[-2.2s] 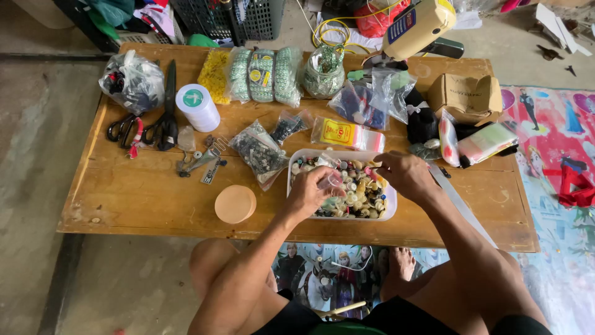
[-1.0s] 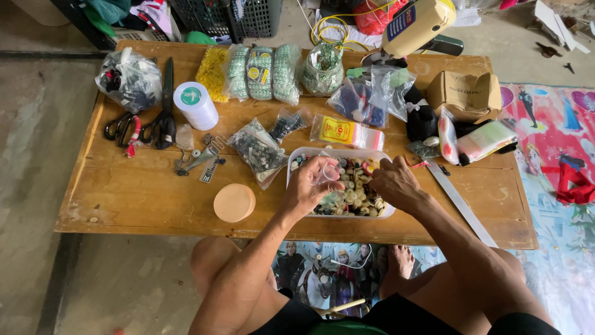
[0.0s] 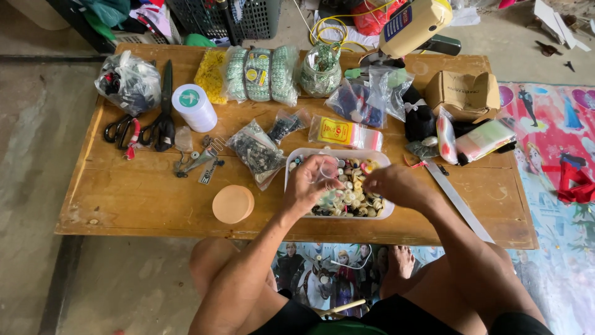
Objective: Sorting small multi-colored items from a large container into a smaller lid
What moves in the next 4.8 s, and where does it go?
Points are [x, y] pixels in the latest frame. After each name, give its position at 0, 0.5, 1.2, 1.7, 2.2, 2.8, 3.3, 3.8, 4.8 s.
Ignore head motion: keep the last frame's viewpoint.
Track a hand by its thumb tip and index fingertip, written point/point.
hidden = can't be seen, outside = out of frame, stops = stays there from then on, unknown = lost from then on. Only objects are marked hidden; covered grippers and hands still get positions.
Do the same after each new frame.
small clear plastic cup: [327, 171] [317, 171] [318, 173] [319, 174] [333, 181] [340, 185] [323, 168] [322, 170] [336, 180]
left hand: [347, 185]/[337, 163] [331, 181]/[325, 157] [333, 187]/[327, 163] [333, 187]/[328, 163] [348, 196]/[342, 174] [358, 200]/[353, 174] [335, 177]/[330, 156] [334, 181]/[330, 159] [350, 197]/[344, 174]
right hand: [368, 189]/[364, 186] [347, 178]/[339, 176] [349, 192]/[349, 186] [354, 187]/[348, 191] [364, 178]/[357, 171] [352, 186]/[345, 182] [352, 188]/[352, 185] [358, 191]/[353, 184] [352, 180]/[350, 170]

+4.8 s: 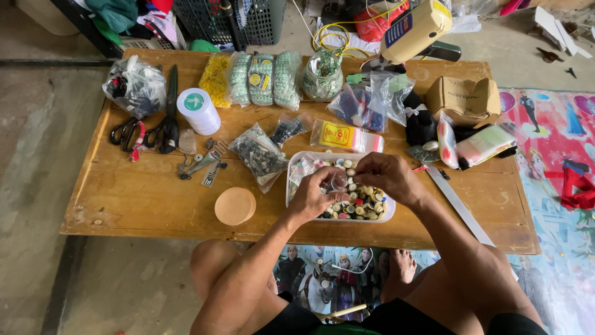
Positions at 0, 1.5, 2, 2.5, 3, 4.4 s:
small clear plastic cup: [337, 182] [322, 171] [318, 171] [318, 171] [331, 177] [317, 170]
left hand: [350, 199]/[344, 176] [335, 184]/[330, 162] [332, 184]/[327, 162] [332, 184]/[327, 162] [347, 194]/[339, 170] [333, 184]/[326, 161]
right hand: [353, 183]/[350, 172] [305, 200]/[313, 200] [326, 198]/[335, 195] [325, 205]/[331, 198] [356, 175]/[354, 164] [319, 204]/[324, 197]

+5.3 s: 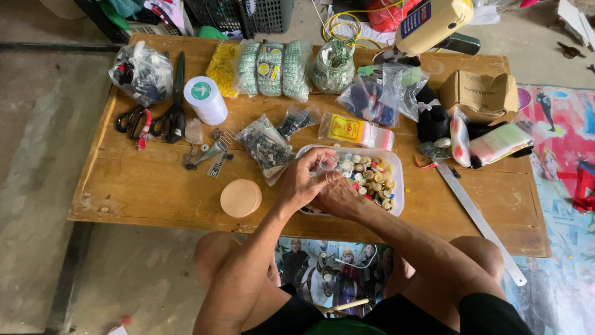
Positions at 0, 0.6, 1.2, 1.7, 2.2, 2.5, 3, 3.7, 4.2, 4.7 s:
small clear plastic cup: [326, 162] [324, 161] [325, 164] [325, 163] [342, 176] [342, 172] [327, 166] stops
left hand: [341, 175]/[335, 155] [338, 174]/[333, 152] [340, 176]/[334, 156] [340, 177]/[334, 154] [356, 192]/[351, 167] [355, 188]/[349, 167] [342, 178]/[335, 156] [344, 180]/[338, 160] stops
right hand: [309, 193]/[318, 188] [329, 184]/[334, 182] [332, 193]/[330, 188] [343, 187]/[341, 179] [358, 173]/[361, 162] [358, 159]/[358, 156] [347, 195]/[345, 193] [360, 183]/[361, 177] [365, 182]/[361, 176] [345, 187]/[345, 185]

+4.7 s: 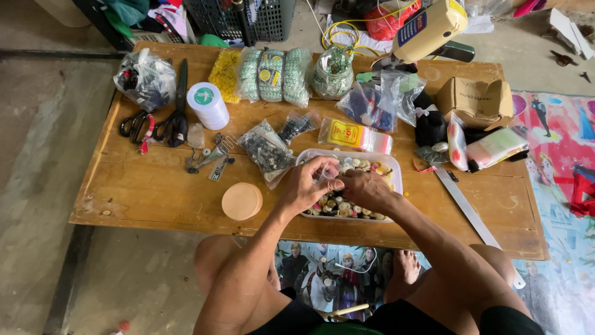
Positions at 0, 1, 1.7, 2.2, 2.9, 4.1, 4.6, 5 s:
small clear plastic cup: [329, 172] [343, 180] [317, 161] [328, 168] [322, 161] [322, 164] [324, 167] [328, 168]
left hand: [343, 184]/[337, 164] [358, 195]/[350, 174] [332, 167]/[324, 148] [344, 179]/[335, 159] [331, 166]/[332, 154] [334, 171]/[332, 157] [334, 174]/[332, 159] [341, 178]/[338, 161]
right hand: [344, 191]/[344, 189] [357, 180]/[353, 175] [335, 194]/[338, 189] [353, 175]/[352, 169] [354, 193]/[352, 189] [348, 185]/[346, 180] [351, 194]/[345, 191] [357, 189]/[356, 187]

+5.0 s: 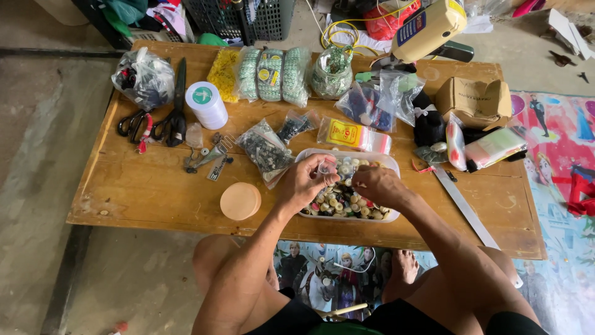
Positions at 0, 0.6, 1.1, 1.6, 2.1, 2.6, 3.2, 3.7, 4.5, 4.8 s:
small clear plastic cup: [326, 168] [326, 171] [340, 182] [341, 182] [329, 170] [328, 170] [344, 186] [320, 164] [313, 162] [313, 161]
clear plastic bag of pale buttons: [345, 168] [345, 168] [345, 168] [345, 168] [345, 168] [345, 168] [345, 168] [345, 168] [341, 157] [350, 159]
left hand: [339, 178]/[336, 161] [339, 180]/[335, 163] [355, 196]/[349, 177] [355, 194]/[350, 178] [343, 183]/[336, 162] [342, 181]/[337, 162] [361, 200]/[353, 177] [334, 170]/[328, 158] [327, 166]/[322, 154] [325, 165]/[321, 153]
right hand: [355, 189]/[354, 187] [349, 199]/[343, 190] [358, 185]/[357, 172] [356, 173]/[352, 162] [350, 187]/[349, 187] [364, 184]/[360, 178] [349, 182]/[348, 172] [360, 192]/[362, 192] [336, 191]/[335, 186] [349, 180]/[348, 175]

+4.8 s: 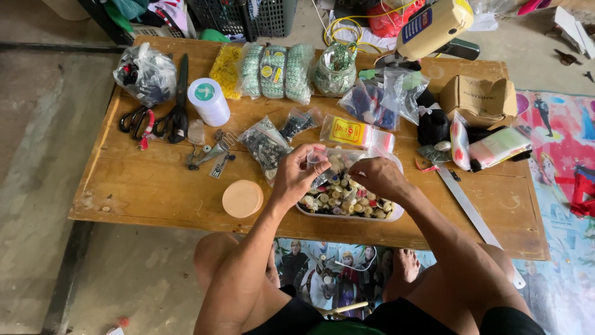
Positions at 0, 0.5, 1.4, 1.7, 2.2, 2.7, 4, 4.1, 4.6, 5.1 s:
small clear plastic cup: [316, 158] [312, 159] [308, 158] [314, 161] [335, 176] [313, 158] [314, 161] [313, 160] [318, 164] [336, 178]
clear plastic bag of pale buttons: [355, 157] [368, 163] [368, 166] [374, 199] stops
left hand: [329, 163]/[324, 150] [325, 164]/[322, 149] [321, 164]/[317, 150] [327, 168]/[323, 153] [359, 186]/[351, 170] [328, 166]/[321, 150] [328, 168]/[322, 153] [326, 167]/[320, 152] [333, 172]/[326, 158] [355, 189]/[344, 171]
right hand: [352, 178]/[350, 173] [323, 171]/[327, 170] [329, 176]/[330, 176] [343, 176]/[343, 170] [336, 175]/[334, 163] [337, 171]/[338, 170] [326, 189]/[323, 182] [327, 191]/[326, 185] [349, 166]/[347, 161] [340, 169]/[334, 163]

